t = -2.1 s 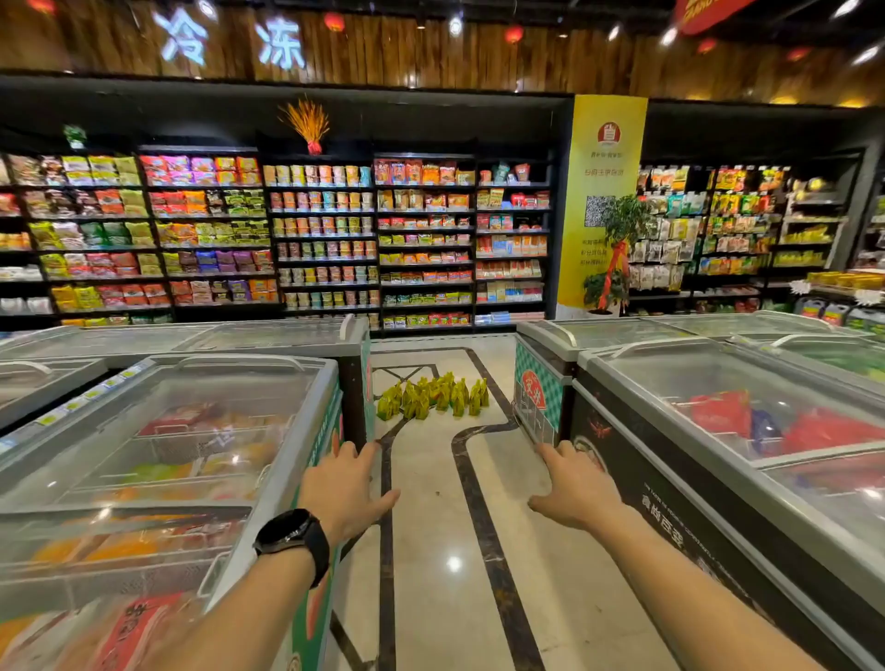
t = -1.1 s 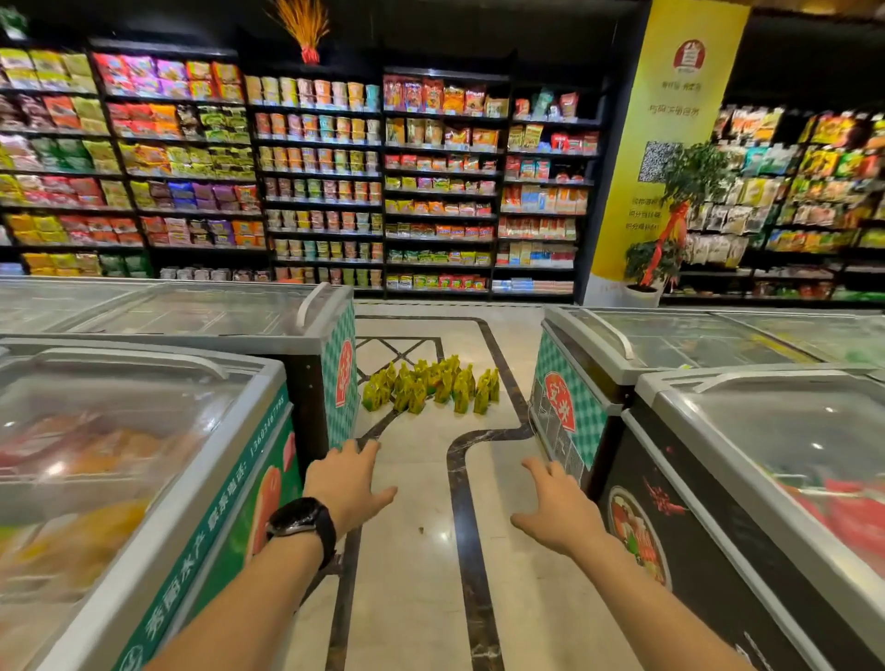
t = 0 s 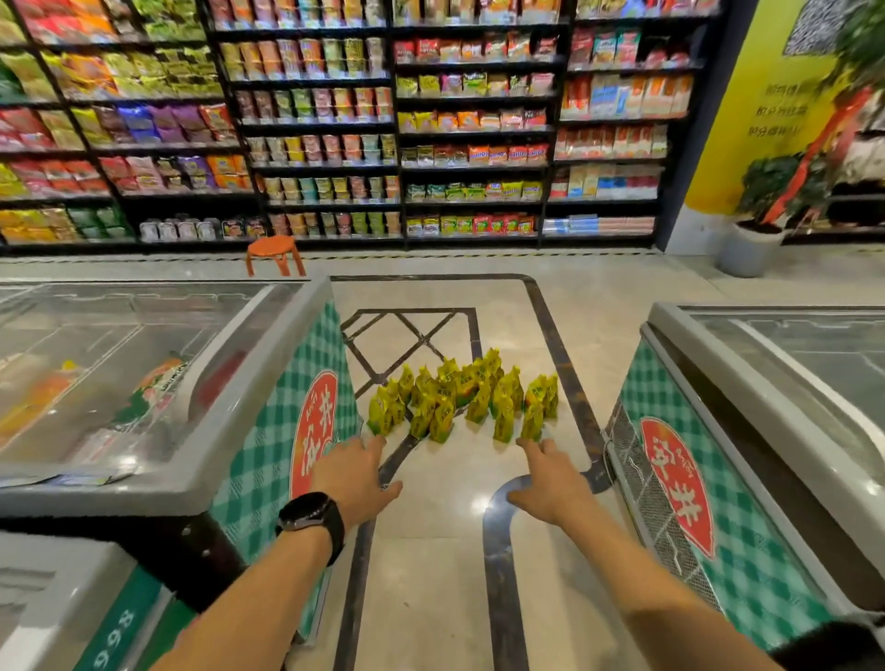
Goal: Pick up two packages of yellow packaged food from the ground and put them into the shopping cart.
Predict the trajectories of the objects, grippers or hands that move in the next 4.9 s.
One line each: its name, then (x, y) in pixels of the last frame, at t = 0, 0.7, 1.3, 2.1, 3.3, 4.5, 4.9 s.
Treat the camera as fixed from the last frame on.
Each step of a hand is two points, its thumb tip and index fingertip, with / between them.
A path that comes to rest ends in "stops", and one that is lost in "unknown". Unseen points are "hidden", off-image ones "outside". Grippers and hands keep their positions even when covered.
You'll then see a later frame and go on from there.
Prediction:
yellow soybean paste pouch: (423, 414) (423, 414) (423, 414) (417, 424) (429, 321) (514, 318) (618, 429)
yellow soybean paste pouch: (442, 419) (442, 419) (442, 419) (446, 424) (469, 331) (550, 368) (618, 539)
left hand: (406, 478)/(382, 437) (418, 342)/(407, 333) (425, 395)/(414, 389) (420, 428)/(415, 416) (431, 314)/(425, 320) (497, 306)/(515, 319) (592, 404)/(626, 440)
right hand: (506, 490)/(519, 436) (467, 350)/(476, 332) (457, 392)/(456, 378) (441, 418)/(439, 413) (463, 307)/(466, 325) (530, 331)/(562, 362) (603, 481)/(652, 533)

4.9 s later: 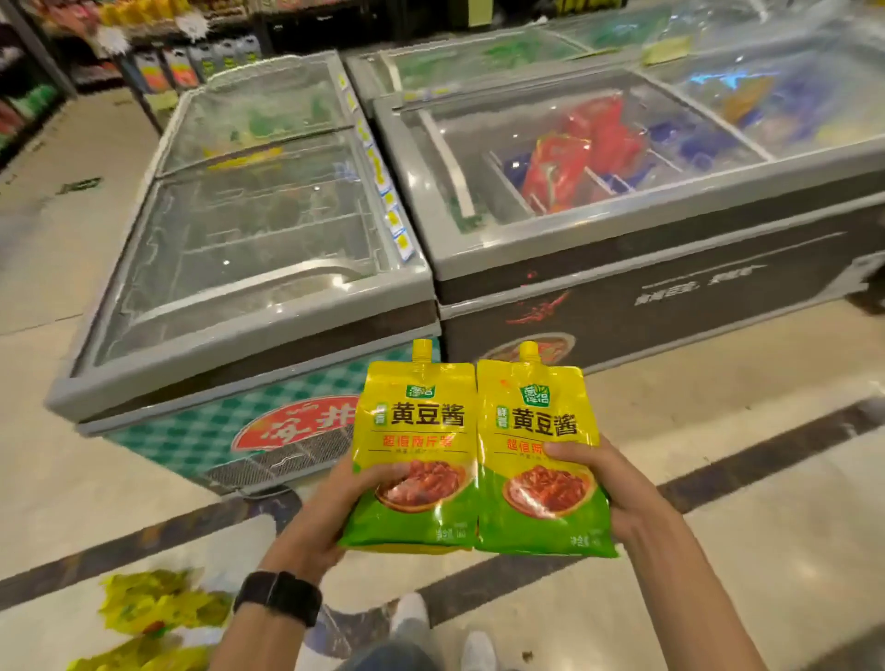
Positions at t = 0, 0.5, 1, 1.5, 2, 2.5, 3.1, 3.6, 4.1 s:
yellow soybean paste pouch: (413, 454) (660, 311) outside outside outside outside outside outside outside
yellow soybean paste pouch: (542, 457) (762, 367) outside outside outside outside outside outside outside
left hand: (417, 484)/(413, 446) (654, 319)/(658, 312) outside/(882, 282) outside outside outside outside outside outside
right hand: (536, 465)/(524, 424) (772, 351)/(751, 354) outside outside outside outside outside outside outside

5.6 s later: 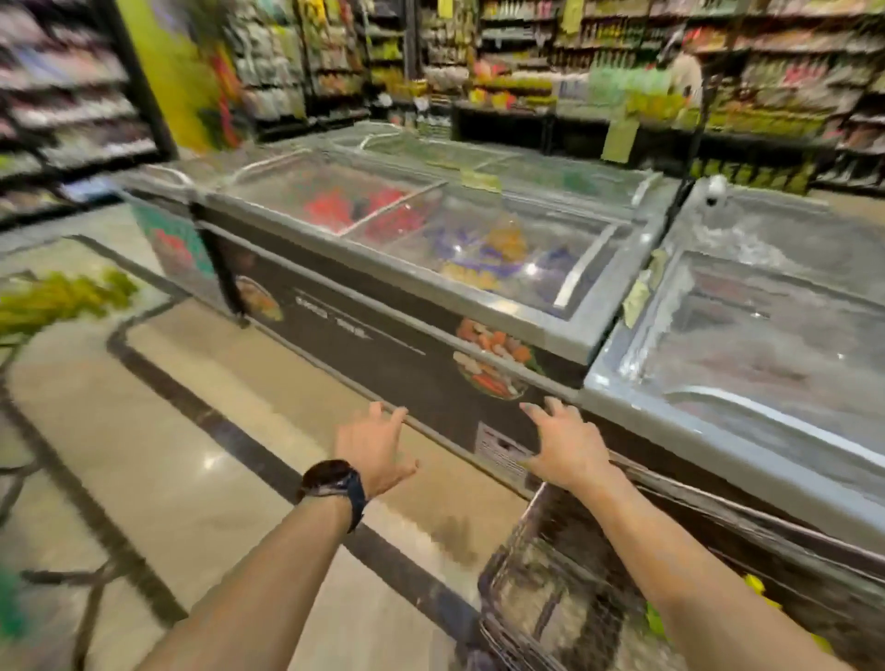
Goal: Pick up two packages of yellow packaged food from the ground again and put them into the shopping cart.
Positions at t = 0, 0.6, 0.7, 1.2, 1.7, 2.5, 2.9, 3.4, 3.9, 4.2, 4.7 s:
left hand: (425, 456)/(406, 405) outside outside (19, 326)/outside outside outside outside outside outside outside (17, 307)/(12, 302)
right hand: (517, 458)/(523, 399) (166, 395)/(152, 345) (145, 378)/(134, 335) (139, 302)/(134, 278) (64, 261)/(62, 241) (24, 222)/(25, 212) outside outside outside/(3, 217) (3, 253)/(21, 251) (44, 298)/(65, 298)

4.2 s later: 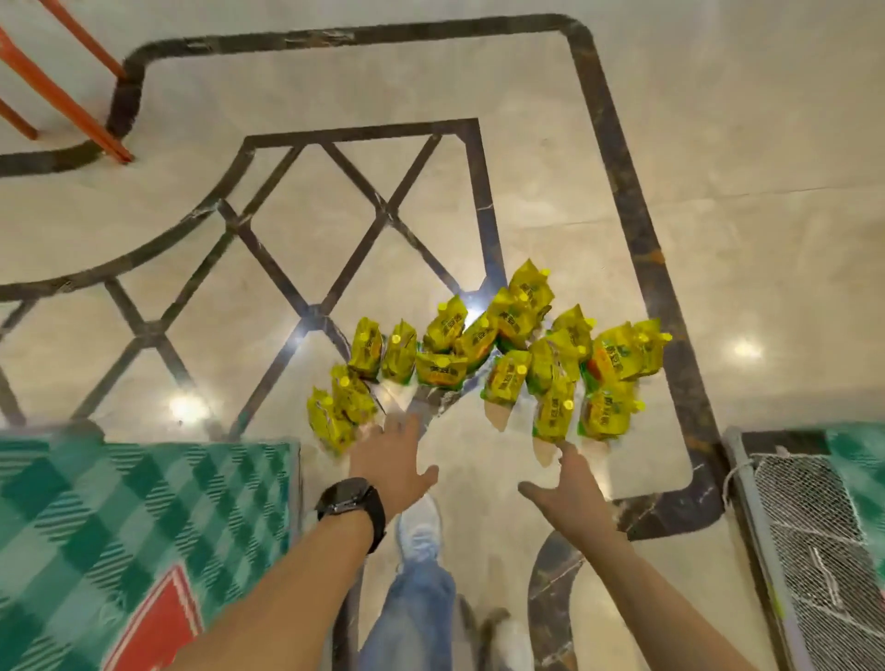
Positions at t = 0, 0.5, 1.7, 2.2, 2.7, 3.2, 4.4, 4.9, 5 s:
yellow soybean paste pouch: (441, 369) (441, 369) (438, 409) (472, 432) (528, 456) (645, 546) hidden hidden hidden
yellow soybean paste pouch: (507, 376) (507, 376) (507, 408) (565, 430) (710, 477) outside hidden hidden hidden
left hand: (439, 465)/(415, 415) (435, 380)/(432, 348) (439, 420)/(435, 400) (489, 443)/(465, 420) (590, 532)/(524, 417) outside/(690, 514) unknown
right hand: (516, 486)/(553, 445) (487, 388)/(516, 383) (507, 423)/(512, 402) (566, 434)/(553, 407) (773, 510)/(710, 423) unknown

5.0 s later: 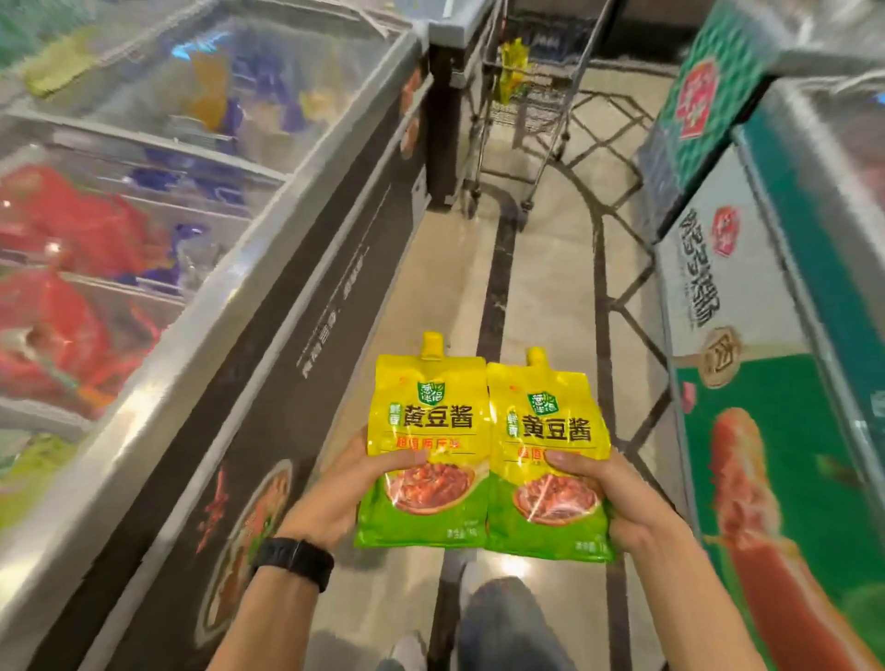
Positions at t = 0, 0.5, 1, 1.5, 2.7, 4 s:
yellow soybean paste pouch: (426, 450) (528, 237) (550, 117) (602, 67) (545, 18) (500, 69)
yellow soybean paste pouch: (548, 461) (613, 245) (616, 117) (655, 72) outside (530, 62)
left hand: (438, 463)/(432, 428) (536, 235)/(526, 233) (556, 113)/(550, 118) (610, 61)/(599, 73) (549, 18)/(537, 15) (499, 72)/(495, 65)
right hand: (546, 476)/(532, 432) (619, 236)/(602, 245) (614, 105)/(610, 121) (657, 58)/(652, 82) outside (534, 58)/(533, 56)

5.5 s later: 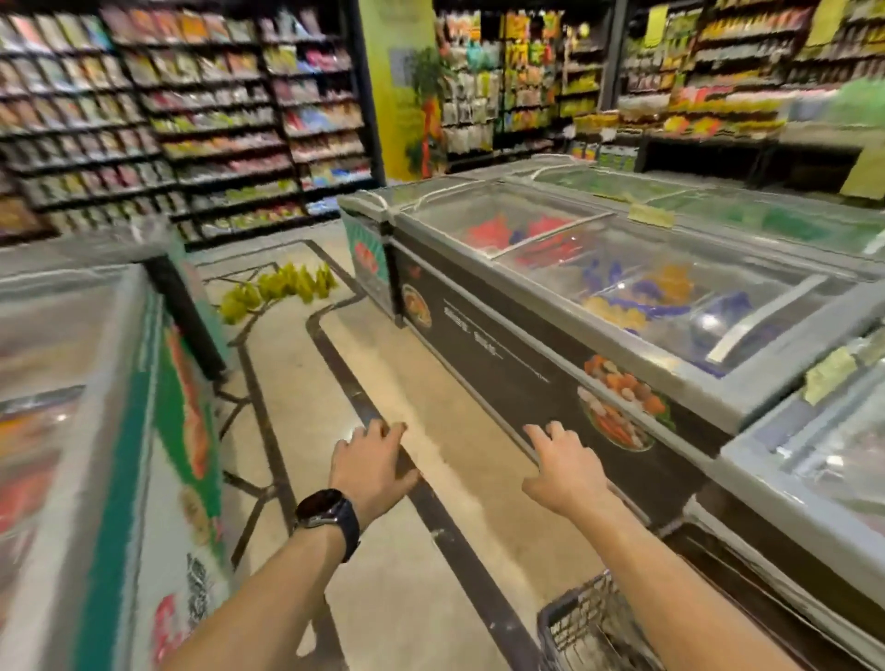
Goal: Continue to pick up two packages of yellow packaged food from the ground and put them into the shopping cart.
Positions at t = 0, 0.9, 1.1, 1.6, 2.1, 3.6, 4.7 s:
left hand: (421, 464)/(405, 422) (237, 368)/(221, 346) (256, 331)/(241, 316) (248, 288)/(234, 281) (244, 253)/(236, 248) (260, 216)/(257, 214) (297, 279)/(306, 277)
right hand: (522, 478)/(527, 423) (319, 357)/(322, 328) (318, 326)/(322, 306) (296, 284)/(299, 269) (280, 254)/(286, 243) (285, 218)/(293, 217) (315, 279)/(322, 280)

